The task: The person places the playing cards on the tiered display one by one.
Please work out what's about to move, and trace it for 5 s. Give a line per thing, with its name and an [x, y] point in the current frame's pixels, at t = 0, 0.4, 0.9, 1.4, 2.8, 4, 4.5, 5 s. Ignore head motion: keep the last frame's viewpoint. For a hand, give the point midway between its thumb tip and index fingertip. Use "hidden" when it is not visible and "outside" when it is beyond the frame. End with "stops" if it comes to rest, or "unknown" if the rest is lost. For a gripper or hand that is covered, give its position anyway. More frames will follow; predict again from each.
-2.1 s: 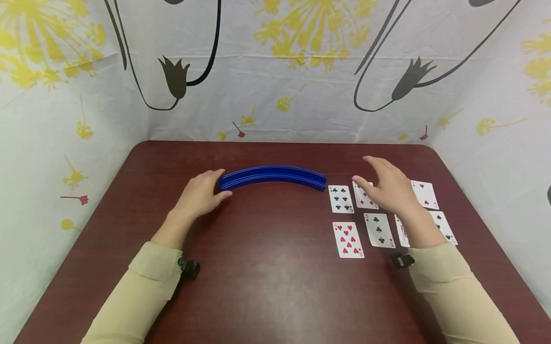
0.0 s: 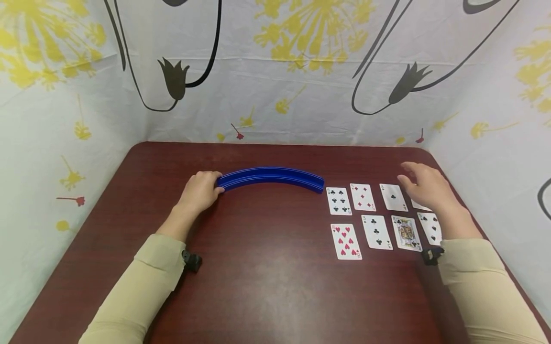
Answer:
right hand: [406, 170] [411, 173] [416, 179] [420, 185] [421, 193] [421, 192] [425, 189] [438, 182]

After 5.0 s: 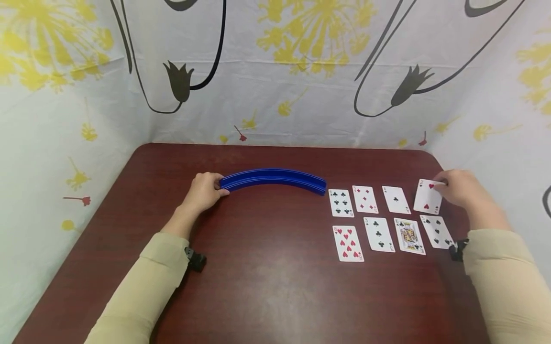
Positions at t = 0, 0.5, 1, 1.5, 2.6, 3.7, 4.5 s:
two of hearts playing card: [429, 196] [427, 190] [421, 180] [414, 175] [395, 167] [368, 159] [350, 159]
right hand: [441, 184] [442, 180] [438, 173] [433, 168] [412, 159] [384, 151] [365, 151]

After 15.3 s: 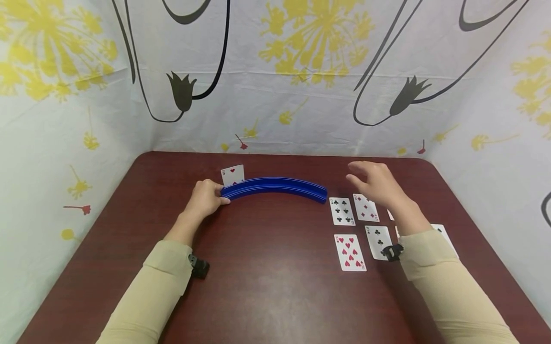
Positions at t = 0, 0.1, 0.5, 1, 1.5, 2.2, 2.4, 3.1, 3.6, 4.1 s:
right hand: [354, 171] [355, 172] [361, 173] [369, 175] [375, 178] [382, 182] [385, 183] [395, 189] [401, 193] [411, 199]

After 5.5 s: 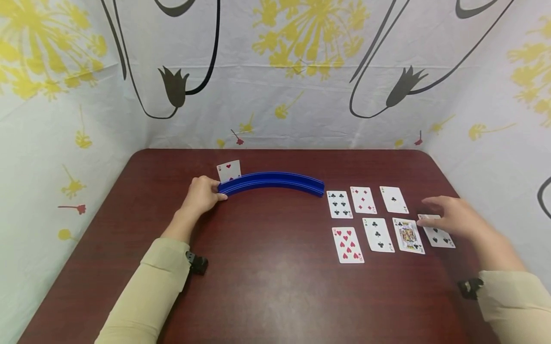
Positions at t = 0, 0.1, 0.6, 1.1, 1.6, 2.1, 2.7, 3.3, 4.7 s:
five of spades playing card: [437, 232] [437, 232] [437, 232] [437, 230] [438, 229] [439, 227] [443, 225] [439, 210] [413, 191]
right hand: [425, 213] [426, 219] [430, 222] [435, 224] [439, 226] [442, 221] [453, 210] [456, 201] [430, 184]

